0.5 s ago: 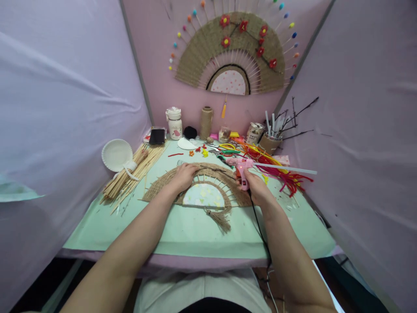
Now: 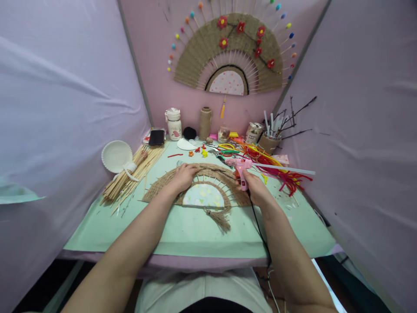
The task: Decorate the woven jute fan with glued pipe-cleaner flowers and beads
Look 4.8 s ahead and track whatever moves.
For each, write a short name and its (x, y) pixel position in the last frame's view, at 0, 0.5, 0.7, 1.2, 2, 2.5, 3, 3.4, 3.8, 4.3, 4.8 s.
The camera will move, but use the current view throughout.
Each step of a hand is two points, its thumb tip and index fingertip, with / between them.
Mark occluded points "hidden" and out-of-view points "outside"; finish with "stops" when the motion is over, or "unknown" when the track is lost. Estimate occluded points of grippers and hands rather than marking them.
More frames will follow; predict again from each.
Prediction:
pink hot glue gun: (243, 167) (244, 167) (254, 168) (281, 195) (279, 203) stops
left hand: (194, 172)/(201, 170) (193, 173)/(201, 171) (194, 173)/(202, 171) (193, 172)/(201, 170) (192, 171)/(199, 168) (189, 169)/(193, 165) (178, 166)/(180, 161) (178, 166)/(178, 162) (177, 168)/(177, 163) (169, 171)/(164, 165) (168, 171)/(163, 165)

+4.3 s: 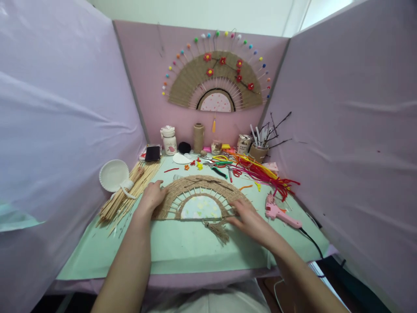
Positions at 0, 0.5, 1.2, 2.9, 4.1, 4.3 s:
yellow pipe-cleaner flower: (199, 166) (199, 166) (199, 166) (201, 165) (230, 198) (228, 198)
left hand: (166, 186)/(162, 181) (166, 186)/(161, 181) (168, 184)/(166, 185) (202, 164)/(200, 165) (221, 199)/(222, 195) (227, 200)/(224, 199)
right hand: (228, 217)/(227, 206) (212, 223)/(215, 204) (215, 225)/(218, 216) (286, 210)/(289, 207) (236, 200)/(236, 208) (234, 200)/(232, 207)

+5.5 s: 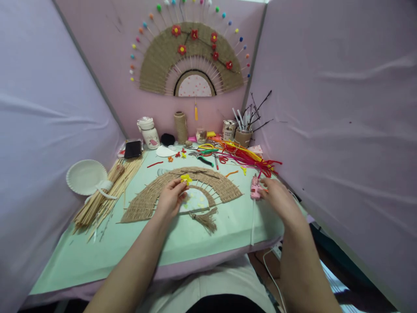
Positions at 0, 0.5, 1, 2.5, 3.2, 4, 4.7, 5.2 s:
pink hot glue gun: (257, 189) (257, 191) (262, 172) (206, 201) (206, 201) (217, 195) (254, 174) (252, 174)
yellow pipe-cleaner flower: (186, 179) (170, 176) (164, 173) (173, 186) (173, 186) (172, 180) (192, 168) (201, 172)
left hand: (189, 181)/(184, 181) (171, 178)/(170, 176) (166, 178)/(164, 175) (181, 187)/(179, 185) (181, 187)/(179, 185) (176, 180)/(172, 182) (188, 167)/(189, 169) (197, 170)/(196, 172)
right hand: (257, 189)/(256, 183) (262, 194)/(260, 190) (263, 179)/(249, 175) (204, 208)/(202, 215) (205, 208)/(207, 223) (213, 203)/(211, 203) (254, 177)/(241, 180) (251, 177)/(239, 181)

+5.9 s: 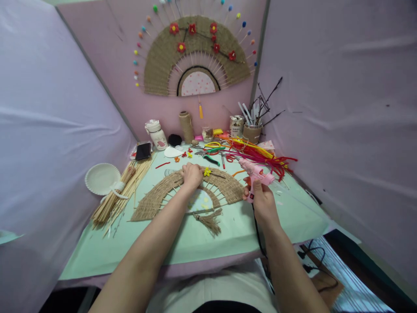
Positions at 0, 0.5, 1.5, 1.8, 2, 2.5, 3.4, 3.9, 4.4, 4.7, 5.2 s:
pink hot glue gun: (257, 175) (258, 175) (255, 177) (255, 177) (255, 177) (255, 177) (256, 177) (256, 173) (256, 174) (251, 176) (229, 180)
red pipe-cleaner flower: (184, 155) (184, 155) (184, 155) (184, 155) (184, 155) (184, 155) (184, 155) (184, 156) (188, 152) (191, 149) (211, 188)
left hand: (202, 168)/(202, 171) (201, 171)/(201, 170) (206, 171)/(208, 171) (206, 171)/(208, 170) (207, 171)/(208, 171) (207, 171)/(208, 172) (184, 156)/(185, 154) (182, 152)/(181, 153) unknown
right hand: (256, 177)/(244, 181) (256, 177)/(245, 181) (254, 179)/(243, 182) (253, 179)/(242, 181) (253, 179)/(242, 182) (253, 179)/(242, 182) (254, 178)/(244, 181) (256, 175)/(246, 179) (255, 175)/(245, 180) (249, 178)/(240, 182) (214, 186)/(218, 185)

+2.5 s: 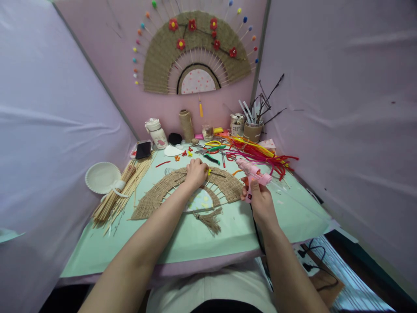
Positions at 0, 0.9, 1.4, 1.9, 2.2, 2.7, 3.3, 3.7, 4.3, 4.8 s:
pink hot glue gun: (255, 176) (256, 176) (256, 172) (256, 173) (251, 175) (228, 179) (230, 182) (225, 183) (217, 190) (217, 191)
red pipe-cleaner flower: (184, 154) (184, 154) (184, 154) (187, 150) (190, 148) (209, 187) (213, 190) (197, 178) (185, 176) (187, 177)
left hand: (207, 170)/(208, 170) (184, 155)/(185, 153) (182, 151)/(181, 151) unknown
right hand: (253, 178)/(242, 181) (254, 177)/(243, 181) (256, 174)/(246, 178) (255, 174)/(245, 179) (249, 177)/(240, 181) (213, 185)/(218, 184) (214, 190)/(218, 187) (217, 187)/(216, 196) (213, 194)/(207, 202) (213, 194)/(209, 204)

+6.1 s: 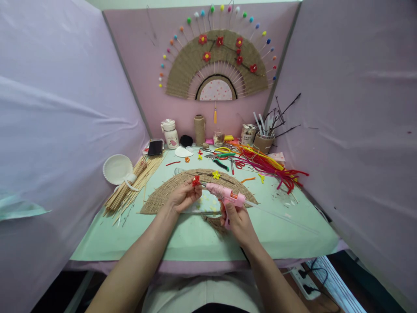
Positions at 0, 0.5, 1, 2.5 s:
pink hot glue gun: (229, 197) (229, 197) (227, 199) (256, 188)
red pipe-cleaner flower: (196, 181) (199, 178) (202, 179) (206, 169)
left hand: (200, 184)/(196, 180) (197, 180)/(197, 175) (199, 182)/(200, 178) (203, 167)/(203, 168)
right hand: (226, 198)/(221, 210) (224, 200)/(221, 209) (222, 203)/(221, 203) (249, 189)/(245, 194)

